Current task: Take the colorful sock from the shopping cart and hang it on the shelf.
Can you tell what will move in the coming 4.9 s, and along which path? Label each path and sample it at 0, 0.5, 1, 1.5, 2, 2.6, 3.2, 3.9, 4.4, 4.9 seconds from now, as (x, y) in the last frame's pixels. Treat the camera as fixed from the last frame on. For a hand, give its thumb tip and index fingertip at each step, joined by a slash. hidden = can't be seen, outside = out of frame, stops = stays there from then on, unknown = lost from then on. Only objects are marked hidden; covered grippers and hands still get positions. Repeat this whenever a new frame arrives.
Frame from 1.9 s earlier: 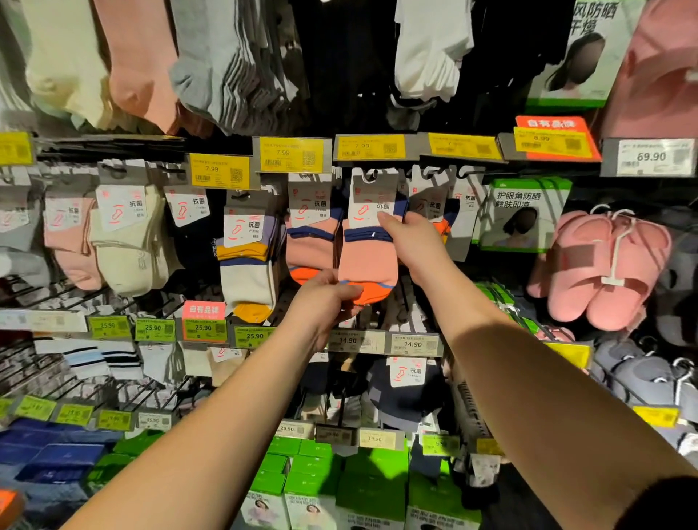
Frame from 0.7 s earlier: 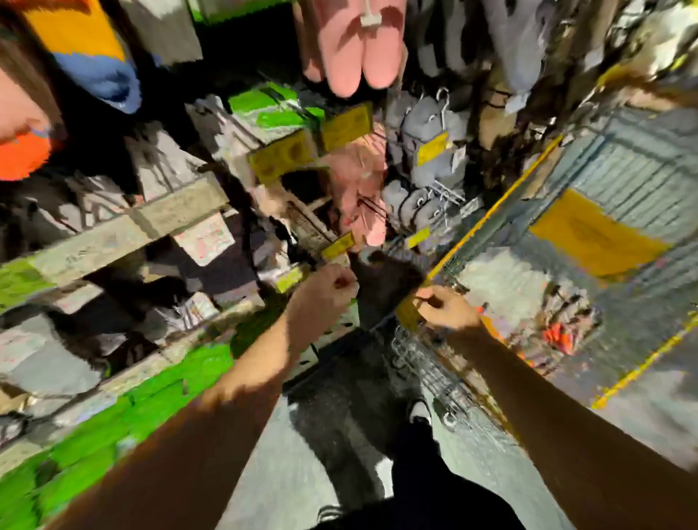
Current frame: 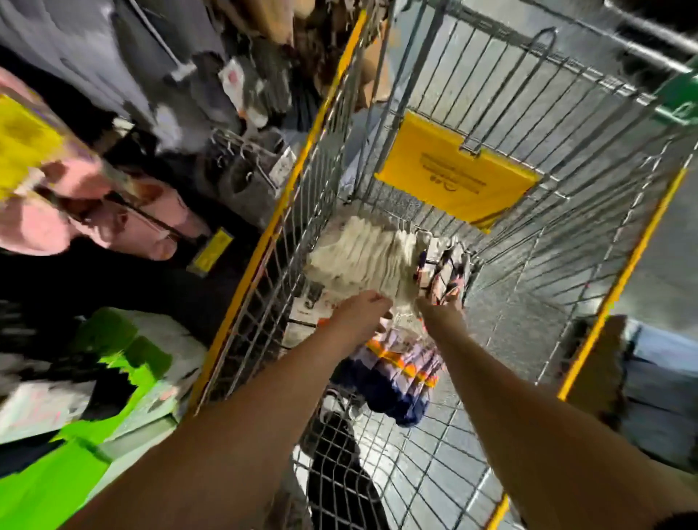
pink socks with orange toe: (438, 279) (443, 282) (445, 290) (421, 304) (343, 325) hidden hidden hidden hidden hidden
left hand: (389, 303)/(389, 314) (425, 282)/(425, 293) (436, 275)/(447, 289) (405, 288)/(419, 301) (283, 346)/(317, 338) unknown
right hand: (418, 296)/(440, 303) (427, 269)/(455, 277) (438, 287)/(446, 287) (412, 300)/(419, 285) (342, 327)/(335, 301) unknown

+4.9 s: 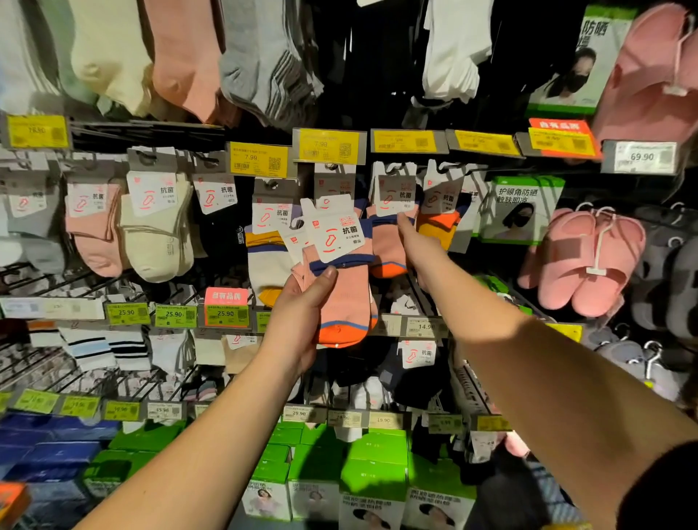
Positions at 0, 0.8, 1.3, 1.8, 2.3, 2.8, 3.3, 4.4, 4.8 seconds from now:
pink socks with orange toe: (390, 229) (392, 191) hidden hidden hidden hidden hidden hidden hidden
pink socks with orange toe: (342, 279) (389, 276) (396, 227) (394, 226) (401, 200) hidden hidden hidden hidden
pink socks with orange toe: (298, 246) (330, 281) (342, 282) (354, 283) (373, 282) (402, 238) (395, 234) (390, 248) (390, 248)
left hand: (333, 273)/(331, 256) (334, 279)/(331, 261) (336, 272)/(332, 250) (350, 270)/(345, 248) (373, 276)/(371, 251) (390, 254)/(390, 242) (387, 258)/(378, 255) (550, 493)/(553, 502) outside
right hand: (398, 209)/(417, 239) (403, 254)/(398, 243) (407, 203)/(406, 203) (404, 203)/(405, 229) (409, 242)/(390, 249) (412, 209)/(409, 205) (403, 200)/(416, 216) outside outside

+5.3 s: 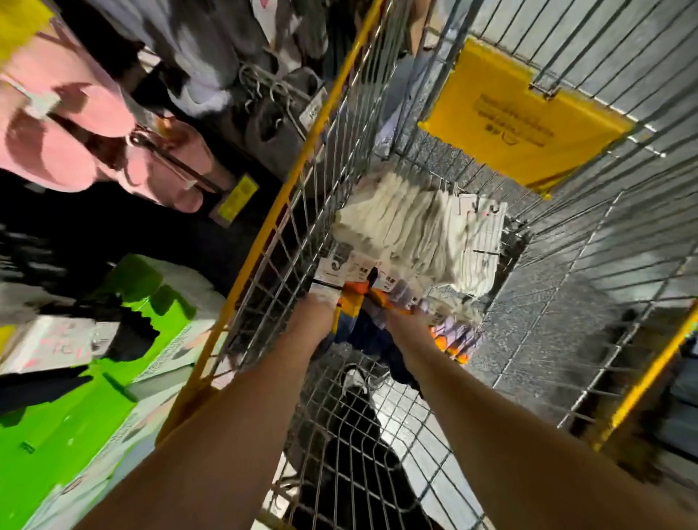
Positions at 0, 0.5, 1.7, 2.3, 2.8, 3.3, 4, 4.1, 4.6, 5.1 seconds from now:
orange, yellow and blue socks: (329, 293) (336, 303) (347, 318) outside hidden hidden hidden hidden hidden hidden
orange, yellow and blue socks: (351, 301) (358, 301) (371, 307) (171, 507) hidden hidden hidden hidden hidden hidden
purple and navy socks with yellow cuff: hidden hidden (389, 319) (270, 447) hidden hidden hidden hidden hidden hidden
left hand: (322, 306)/(320, 308) (336, 300)/(323, 302) (366, 279)/(371, 296) (37, 452)/(94, 411) unknown
right hand: (380, 307)/(393, 312) (387, 281)/(391, 301) (374, 293)/(382, 298) (153, 516)/(218, 411) unknown

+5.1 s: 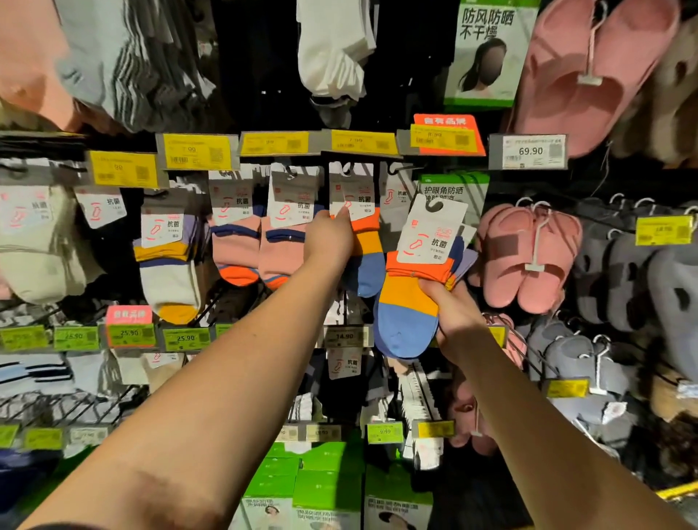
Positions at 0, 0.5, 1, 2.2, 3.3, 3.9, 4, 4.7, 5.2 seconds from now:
orange, yellow and blue socks: (360, 235) (336, 207) (336, 207) (336, 207) hidden hidden hidden hidden hidden
orange, yellow and blue socks: (414, 286) (414, 300) (358, 319) (366, 275) (353, 233) (345, 228) (345, 228) hidden hidden
purple and navy socks with yellow cuff: (462, 260) (462, 265) hidden (294, 300) (293, 288) (295, 305) (301, 308) (349, 275) (358, 233)
purple and navy socks with yellow cuff: hidden hidden hidden (232, 258) (231, 252) (231, 264) (236, 264) (272, 308) (268, 297)
purple and navy socks with yellow cuff: hidden hidden hidden hidden hidden hidden hidden (220, 266) (209, 253)
left hand: (343, 204)/(334, 214) (370, 246)/(368, 263) (351, 298)/(353, 293) (262, 274)/(264, 275) (256, 265)/(261, 260) (266, 279)/(267, 277) (284, 283)/(275, 282) (250, 280)/(252, 278) (242, 268)/(245, 266)
right hand: (416, 279)/(424, 264) (417, 295)/(418, 276) (349, 305)/(369, 267) (378, 243)/(368, 235) (356, 206)/(367, 234) (344, 258)/(335, 274) (321, 266)/(315, 278) (360, 253)/(359, 244) (368, 206)/(366, 203)

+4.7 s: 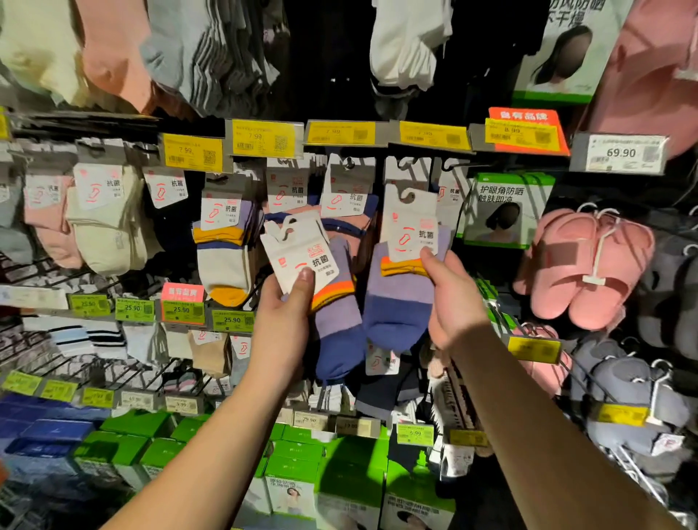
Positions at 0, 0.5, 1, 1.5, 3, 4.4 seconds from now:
purple and navy socks with yellow cuff: (401, 273) (413, 230) (405, 229) (405, 223) hidden hidden
purple and navy socks with yellow cuff: (329, 301) (327, 289) (334, 294) (335, 297) (410, 234) (413, 194)
purple and navy socks with yellow cuff: (278, 254) (269, 240) (275, 242) (275, 243) (331, 277) (390, 287)
left hand: (305, 270)/(307, 268) (300, 258)/(302, 256) (306, 258)/(307, 254) (310, 263)/(308, 258) (301, 250)/(313, 261) (372, 256)/(381, 253)
right hand: (416, 251)/(414, 241) (427, 203)/(425, 199) (418, 206)/(424, 223) (417, 215)/(429, 237) (426, 208)/(428, 206) (408, 260)/(401, 257)

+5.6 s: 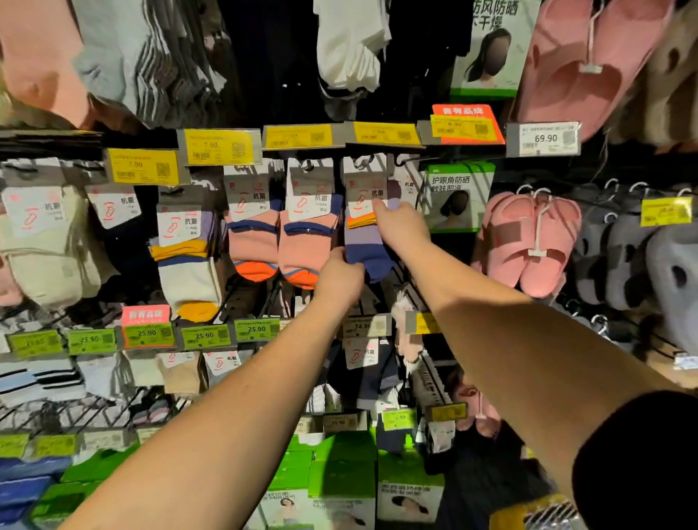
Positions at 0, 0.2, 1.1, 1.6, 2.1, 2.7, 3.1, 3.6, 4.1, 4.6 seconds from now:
bunch of purple and navy socks: hidden hidden outside outside outside outside outside (617, 437) (425, 318) (346, 292)
left hand: (361, 265)/(355, 254) (358, 286)/(353, 283) outside outside outside outside outside (608, 421)/(625, 432) (443, 311)/(444, 291) (310, 262)/(320, 261)
right hand: (377, 195)/(393, 208) (380, 222)/(395, 235) unknown

